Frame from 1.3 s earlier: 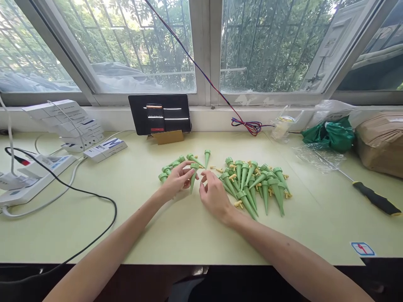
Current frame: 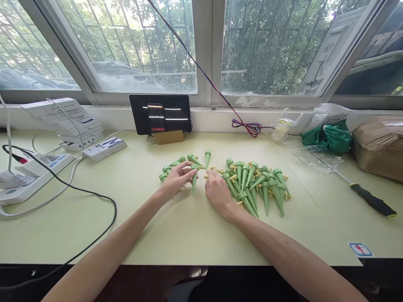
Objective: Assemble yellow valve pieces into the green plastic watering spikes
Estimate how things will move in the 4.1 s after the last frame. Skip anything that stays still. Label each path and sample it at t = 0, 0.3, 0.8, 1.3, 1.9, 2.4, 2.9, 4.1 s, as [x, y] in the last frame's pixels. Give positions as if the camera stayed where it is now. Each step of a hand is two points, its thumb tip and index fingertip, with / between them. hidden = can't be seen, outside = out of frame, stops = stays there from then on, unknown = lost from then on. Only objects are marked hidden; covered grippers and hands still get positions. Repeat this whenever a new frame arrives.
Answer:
right hand: [211, 181]/[204, 173] [212, 182]/[204, 177] [209, 183]/[203, 181] [204, 185]/[203, 185] [203, 181]/[200, 182] [205, 176]/[200, 180] [204, 176]/[200, 174] [203, 177]/[202, 182]

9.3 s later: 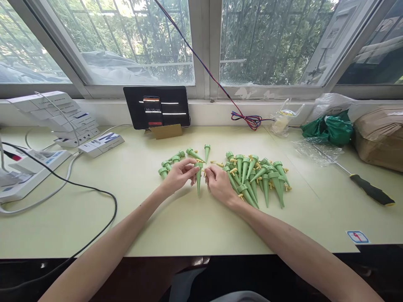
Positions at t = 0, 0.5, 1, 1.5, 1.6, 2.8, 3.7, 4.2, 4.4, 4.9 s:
left hand: [200, 168]/[199, 167] [201, 169]/[199, 168] [201, 170]/[198, 169] [201, 170]/[199, 169] [201, 170]/[199, 168] [201, 169]/[200, 167] [201, 170]/[200, 167] [201, 170]/[201, 167] [199, 168]/[200, 167] [202, 168]/[202, 176]

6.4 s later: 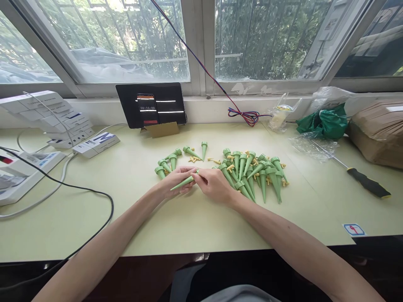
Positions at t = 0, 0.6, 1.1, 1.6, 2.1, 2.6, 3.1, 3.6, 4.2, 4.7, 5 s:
green plastic watering spike: [185, 181] [186, 181] [194, 175] [194, 176] [198, 184] stops
small yellow valve piece: hidden hidden [199, 169] [200, 169] [203, 179] stops
left hand: [200, 170]/[198, 179] [200, 169]/[198, 178] [196, 165]/[197, 165] [198, 167]/[196, 165] [200, 175]/[198, 176] [191, 163]/[189, 169] [191, 167]/[189, 174] [191, 167]/[188, 175] [190, 168]/[190, 174] [191, 166]/[189, 173] [191, 164]/[188, 173]
right hand: [194, 175]/[195, 183] [194, 175]/[201, 185] [201, 165]/[203, 176] [203, 166]/[202, 174] [208, 163]/[206, 167] [209, 162]/[207, 165] [199, 159]/[197, 159] [198, 149]/[193, 146] [195, 152]/[192, 152] [201, 148]/[196, 147] [211, 156]/[207, 158]

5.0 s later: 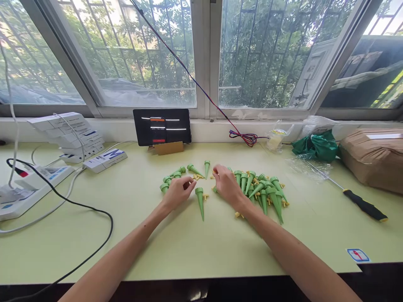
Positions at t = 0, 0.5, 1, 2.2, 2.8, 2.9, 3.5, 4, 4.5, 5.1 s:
small yellow valve piece: [206, 196] [206, 196] [207, 196] [205, 192] [203, 187] stops
left hand: [196, 182]/[194, 190] [197, 181]/[195, 186] [202, 187]/[202, 186] [201, 187]/[199, 187] [200, 182]/[198, 182] [200, 183]/[198, 182] [202, 185]/[200, 183] stops
right hand: [216, 174]/[212, 176] [211, 184]/[206, 184] [210, 186]/[205, 186] [212, 185]/[207, 185] [213, 184]/[209, 185] [213, 185]/[209, 186] [213, 185]/[209, 186] [211, 185]/[208, 187] [210, 187]/[207, 188] [207, 188]/[205, 189]

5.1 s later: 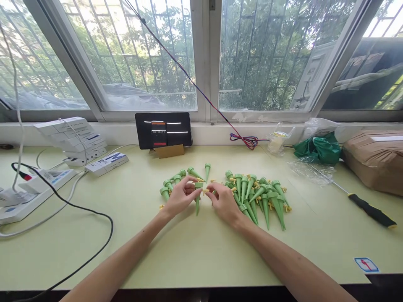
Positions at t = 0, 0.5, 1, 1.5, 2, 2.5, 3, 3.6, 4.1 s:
right hand: [207, 192]/[205, 192] [207, 190]/[205, 194] [207, 190]/[208, 199] [207, 190]/[208, 199] [207, 191]/[206, 195] [207, 190]/[208, 197] [208, 190]/[207, 196] [207, 191]/[206, 194] [207, 188]/[210, 201]

